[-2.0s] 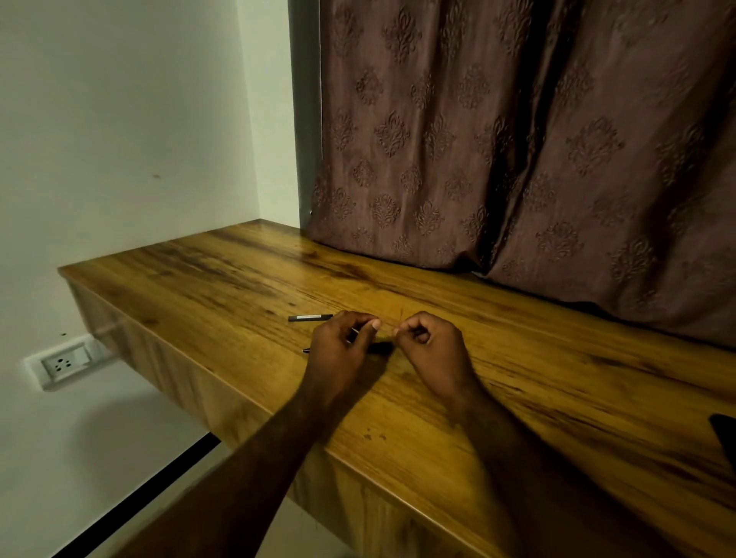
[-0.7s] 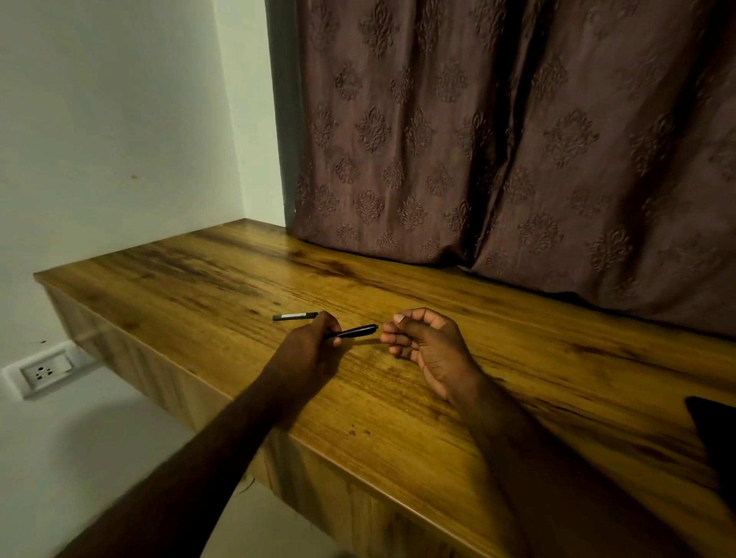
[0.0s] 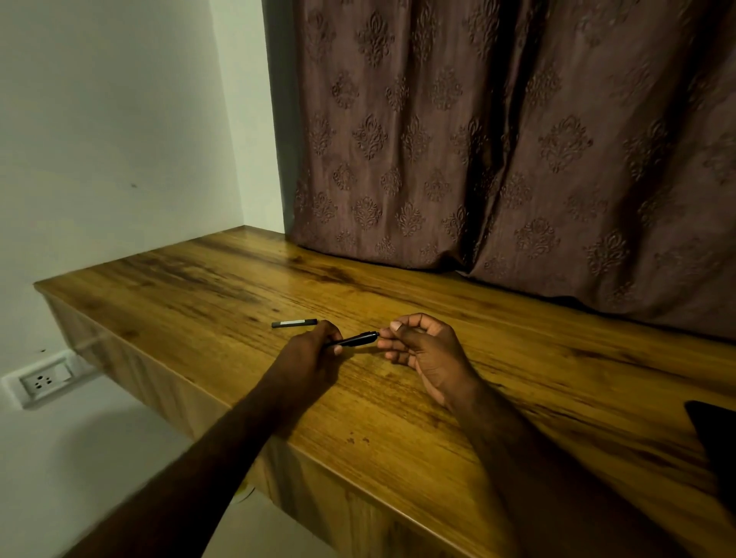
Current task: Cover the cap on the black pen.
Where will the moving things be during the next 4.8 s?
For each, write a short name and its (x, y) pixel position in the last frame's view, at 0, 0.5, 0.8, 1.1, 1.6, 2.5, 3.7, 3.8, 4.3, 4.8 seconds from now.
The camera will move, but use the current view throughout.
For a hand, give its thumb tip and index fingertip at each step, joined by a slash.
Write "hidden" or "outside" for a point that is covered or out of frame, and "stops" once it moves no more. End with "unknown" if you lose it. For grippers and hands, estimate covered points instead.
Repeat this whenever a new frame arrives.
black pen: (347, 342) (347, 342) (348, 342) (348, 342) (347, 344) (342, 338) (336, 337) (337, 336) (328, 326) (330, 331)
left hand: (346, 341)/(340, 343) (345, 343)/(340, 343) (347, 343)/(342, 345) (347, 341)/(342, 347) (347, 343)/(344, 348) (342, 338)/(338, 345) (336, 335)/(338, 339) (336, 335)/(338, 336) (322, 328)/(327, 328) (330, 332)/(330, 333)
right hand: (391, 325)/(390, 324) (389, 328)/(389, 326) (385, 330)/(382, 330) (386, 335)/(377, 329) (383, 342)/(370, 321) (430, 322)/(430, 327) (388, 332)/(385, 325) (386, 330)/(382, 325) (357, 354)/(355, 339) (356, 350)/(356, 349)

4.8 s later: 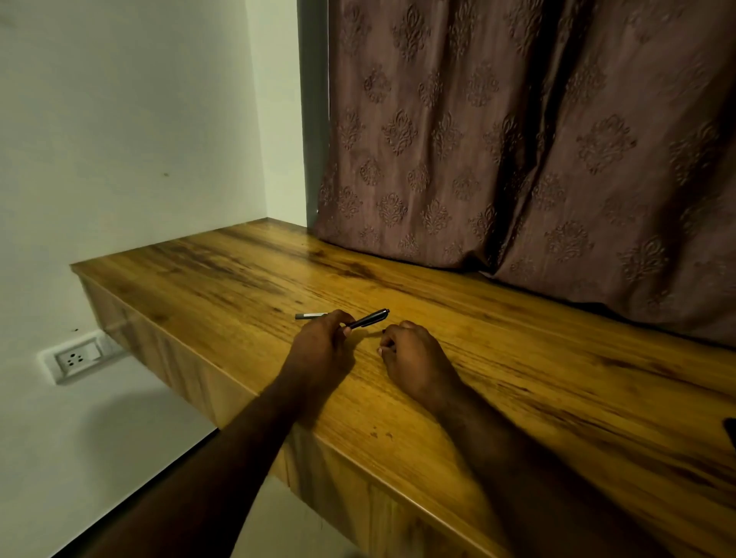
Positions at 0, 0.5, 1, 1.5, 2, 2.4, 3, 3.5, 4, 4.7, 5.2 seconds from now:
small black pen cap: (387, 329) (387, 329) hidden hidden hidden hidden (387, 328) hidden hidden (406, 323) (404, 325)
left hand: (355, 325)/(354, 326) (358, 328)/(359, 332) (365, 331)/(363, 335) (366, 329)/(364, 333) (366, 335)/(366, 334) (365, 330)/(366, 332) (339, 323)/(344, 311) (353, 325)/(354, 322) (363, 328)/(360, 326) (368, 328)/(366, 330) (367, 331)/(365, 334)
right hand: (379, 344)/(378, 344) (408, 325)/(405, 318) (405, 326)/(402, 321) (403, 325)/(400, 322) (400, 318)/(399, 329) (401, 319)/(399, 329) (387, 326)/(381, 323) (403, 337)/(396, 335) (413, 324)/(412, 321) stops

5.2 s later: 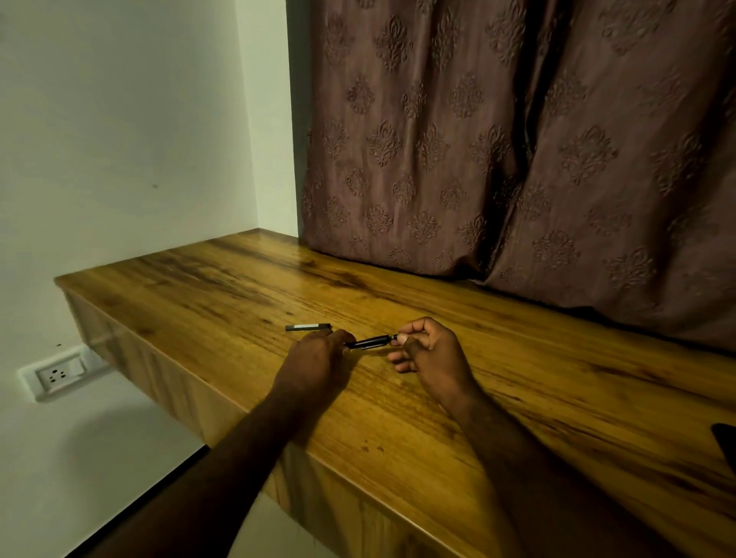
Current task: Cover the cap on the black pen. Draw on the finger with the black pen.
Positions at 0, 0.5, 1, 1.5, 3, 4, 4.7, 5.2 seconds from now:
black pen: (358, 345) (359, 345) (360, 347) (362, 345) (426, 300) (404, 304) stops
left hand: (358, 343)/(356, 346) (358, 344)/(358, 347) (360, 344)/(361, 350) (362, 346)/(365, 347) (353, 354)/(368, 352) stops
right hand: (403, 337)/(399, 333) (399, 336)/(396, 336) (397, 329)/(397, 345) (398, 328)/(396, 342) (449, 259)/(426, 295) (427, 255)/(407, 299) (431, 252)/(412, 297) (433, 252)/(409, 297)

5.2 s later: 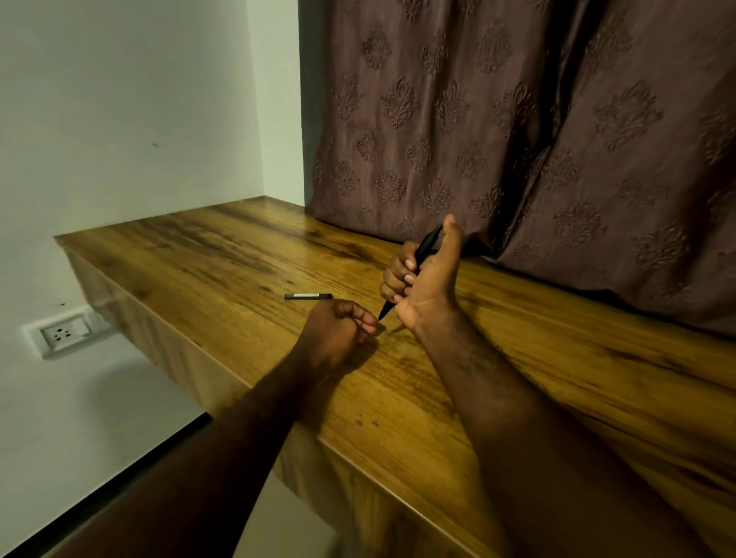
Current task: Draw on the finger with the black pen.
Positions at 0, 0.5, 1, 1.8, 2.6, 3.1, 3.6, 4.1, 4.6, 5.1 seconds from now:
right hand: (444, 219)/(414, 267) (437, 223)/(416, 268) (450, 227)/(420, 269) (444, 222)/(417, 264) (442, 219)/(415, 264) (444, 218)/(415, 264) (446, 218)/(415, 263) (435, 219)/(412, 264) (421, 230)/(400, 242) (422, 236)/(423, 215)

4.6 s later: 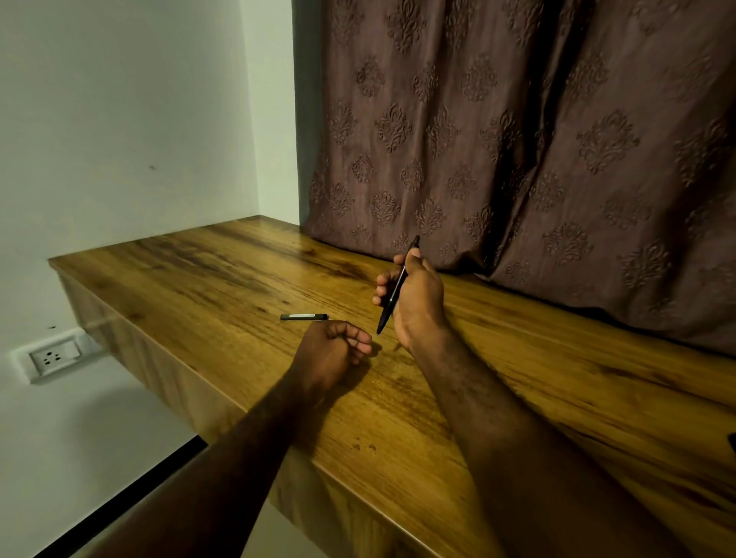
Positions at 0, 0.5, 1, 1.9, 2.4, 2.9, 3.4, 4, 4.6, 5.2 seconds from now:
right hand: (414, 251)/(394, 262) (415, 257)/(416, 236) (418, 256)/(429, 236) (406, 268)/(434, 242) (400, 271)/(429, 241) (393, 279)/(417, 247) (390, 282)/(415, 250) (391, 283)/(421, 249) (392, 281)/(413, 250) (394, 278)/(418, 245)

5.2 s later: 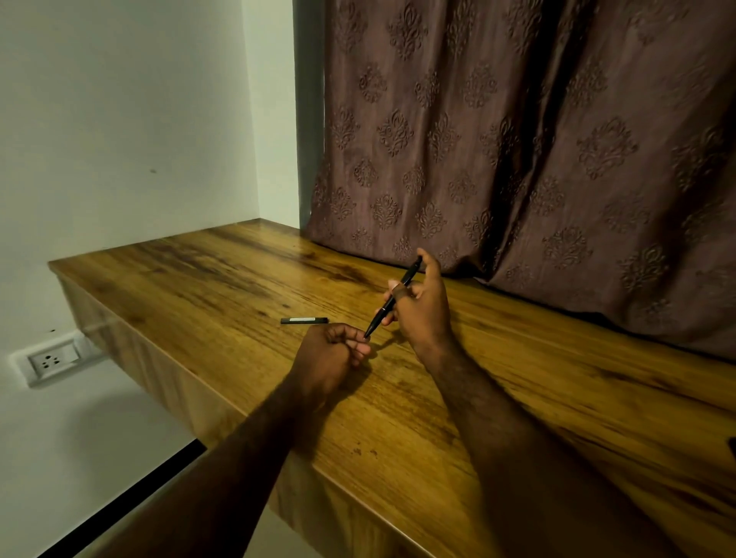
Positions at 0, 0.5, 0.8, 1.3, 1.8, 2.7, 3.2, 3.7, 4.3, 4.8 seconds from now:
black pen: (393, 298) (392, 297) (392, 296) (396, 294) (397, 295) (396, 294) (413, 306) stops
right hand: (395, 283)/(418, 249) (393, 283)/(415, 249) (394, 281)/(414, 249) (396, 280)/(420, 249) (398, 279)/(420, 248) (401, 276)/(416, 249) (445, 258)/(429, 286) (448, 260)/(428, 288) (444, 264)/(428, 290) (443, 265)/(426, 291)

